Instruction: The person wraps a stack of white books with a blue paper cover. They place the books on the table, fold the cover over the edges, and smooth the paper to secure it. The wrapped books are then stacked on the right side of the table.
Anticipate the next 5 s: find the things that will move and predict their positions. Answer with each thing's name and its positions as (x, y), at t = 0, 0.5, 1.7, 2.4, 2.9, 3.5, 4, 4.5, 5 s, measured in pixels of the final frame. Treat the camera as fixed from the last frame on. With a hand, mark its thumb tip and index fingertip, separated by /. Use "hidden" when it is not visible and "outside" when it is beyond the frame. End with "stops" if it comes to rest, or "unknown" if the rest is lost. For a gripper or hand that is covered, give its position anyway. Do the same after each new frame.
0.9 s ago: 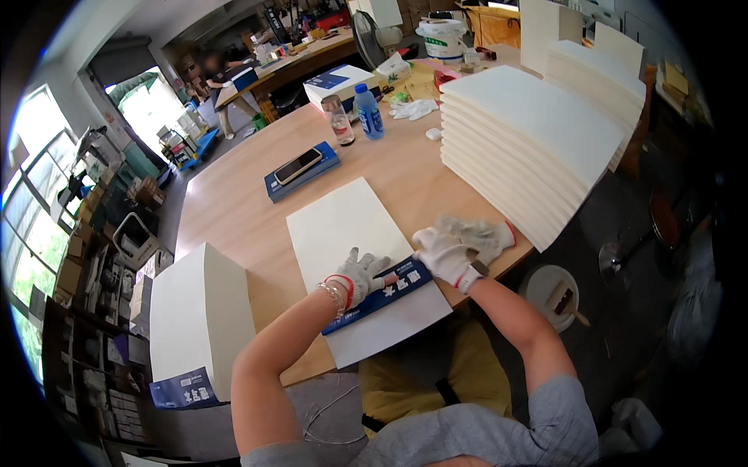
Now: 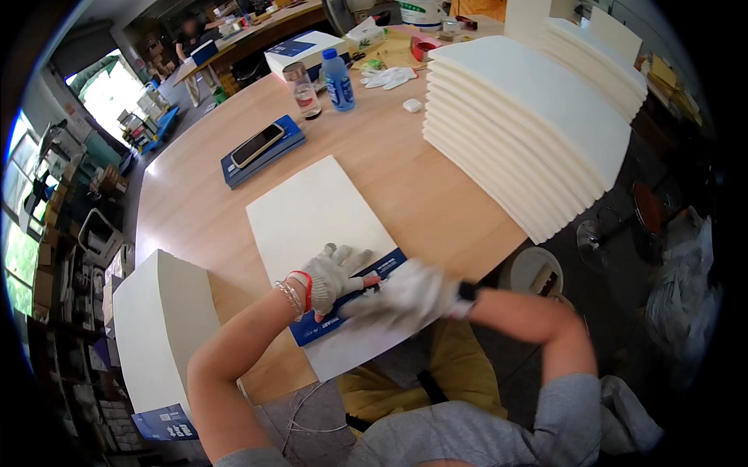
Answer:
white book with blue cover strip: (319, 242) (324, 246) (141, 364) (129, 379) (129, 379) (136, 371) (152, 339) (160, 333) (160, 324)
loose work glove with red cuff: (380, 306) (475, 228) stops
left hand: (323, 311)/(377, 281) (346, 321)/(344, 315) (164, 421)/(152, 433) (229, 388)/(191, 374) (204, 434)/(180, 443) (246, 411)/(206, 424) (153, 427)/(151, 422) (148, 432)/(149, 426) (240, 433)/(212, 433)
right hand: (383, 316)/(359, 298) (384, 221)/(382, 234) (163, 332)/(181, 315) (388, 249)/(369, 236) (281, 369)/(261, 350) (214, 407)/(188, 411) (207, 392)/(190, 406) (207, 391)/(189, 408) (231, 376)/(204, 386)

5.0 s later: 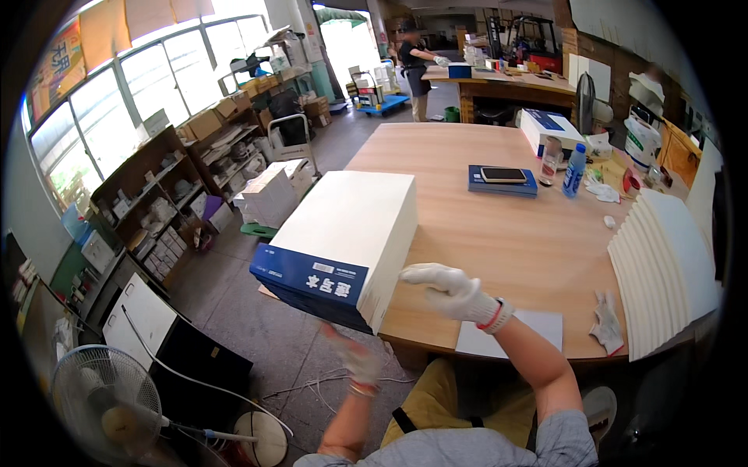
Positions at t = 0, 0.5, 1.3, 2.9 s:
plain white book: (684, 243) (684, 243) (703, 260) (702, 249)
left hand: (355, 339)/(325, 322) (287, 292)/(296, 283) (675, 291)/(687, 279) (694, 250)/(691, 262)
right hand: (429, 290)/(408, 279) (555, 357)/(551, 343) (659, 357)/(669, 345) (663, 379)/(655, 367)

